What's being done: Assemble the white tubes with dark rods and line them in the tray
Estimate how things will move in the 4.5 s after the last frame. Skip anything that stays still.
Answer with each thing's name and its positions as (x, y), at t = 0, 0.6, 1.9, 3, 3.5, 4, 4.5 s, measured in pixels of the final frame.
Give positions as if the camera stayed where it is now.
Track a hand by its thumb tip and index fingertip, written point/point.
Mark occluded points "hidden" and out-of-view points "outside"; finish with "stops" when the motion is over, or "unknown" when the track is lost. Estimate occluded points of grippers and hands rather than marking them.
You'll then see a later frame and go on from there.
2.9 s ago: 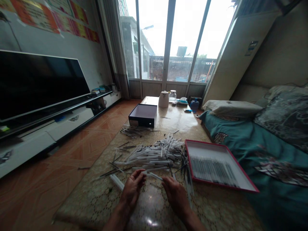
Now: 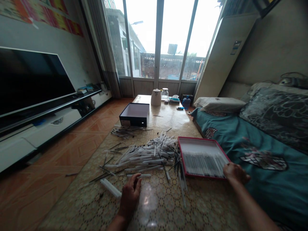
white tube pen: hidden hidden (133, 176) (137, 179) (138, 182) (139, 178) (137, 176)
thin dark rod: hidden hidden hidden (157, 175) (152, 180) hidden hidden
right hand: (227, 164)/(225, 167) (172, 161)/(170, 157) (167, 156)/(165, 155) (163, 175)/(162, 175) (160, 180)/(158, 180) (170, 169)/(168, 168) (171, 158)/(170, 158)

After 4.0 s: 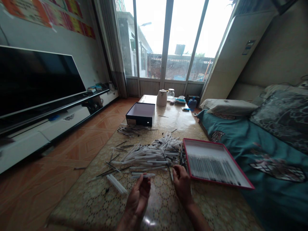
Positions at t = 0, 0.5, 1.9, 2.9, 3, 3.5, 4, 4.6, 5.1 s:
left hand: (143, 177)/(143, 175) (144, 175)/(144, 173) (148, 178)/(149, 176) stops
right hand: (174, 169)/(172, 168) (176, 159)/(174, 159) (160, 182)/(160, 180) (162, 181)/(162, 180) (162, 182)/(162, 181) (160, 183)/(159, 182) (160, 183)/(159, 180) (160, 181)/(158, 187) (161, 180)/(158, 188)

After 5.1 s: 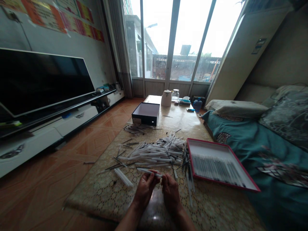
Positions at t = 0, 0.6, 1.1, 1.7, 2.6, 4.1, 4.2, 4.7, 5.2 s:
white tube pen: (152, 173) (152, 172) (152, 173) (152, 172) (152, 173) (174, 168) (174, 169) (154, 178) (155, 176)
left hand: (153, 173)/(154, 172) (154, 173)/(155, 172) (154, 173)/(154, 172) (154, 173)/(155, 172) (155, 174)/(156, 173) (167, 164)/(168, 166) (163, 161)/(163, 162) (147, 170)/(145, 169) (151, 172)/(149, 172)
right hand: (164, 176)/(162, 183) (164, 176)/(162, 181) (165, 175)/(162, 182) (164, 176)/(162, 182) (165, 176)/(162, 184) (175, 176)/(172, 174) (174, 177)/(171, 173) (163, 184)/(160, 183) (163, 183)/(161, 184)

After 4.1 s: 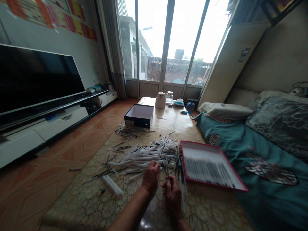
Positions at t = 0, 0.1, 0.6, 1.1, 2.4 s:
white tube pen: (167, 172) (167, 174) (146, 184) (147, 183) (150, 180)
left hand: (160, 169)/(162, 170) (156, 166)/(156, 166) (139, 176)/(137, 174) (142, 179)/(141, 178) (146, 176)/(147, 175)
right hand: (168, 180)/(165, 179) (166, 182)/(164, 178) (155, 190)/(152, 189) (156, 189)/(153, 190) (155, 181)/(157, 194)

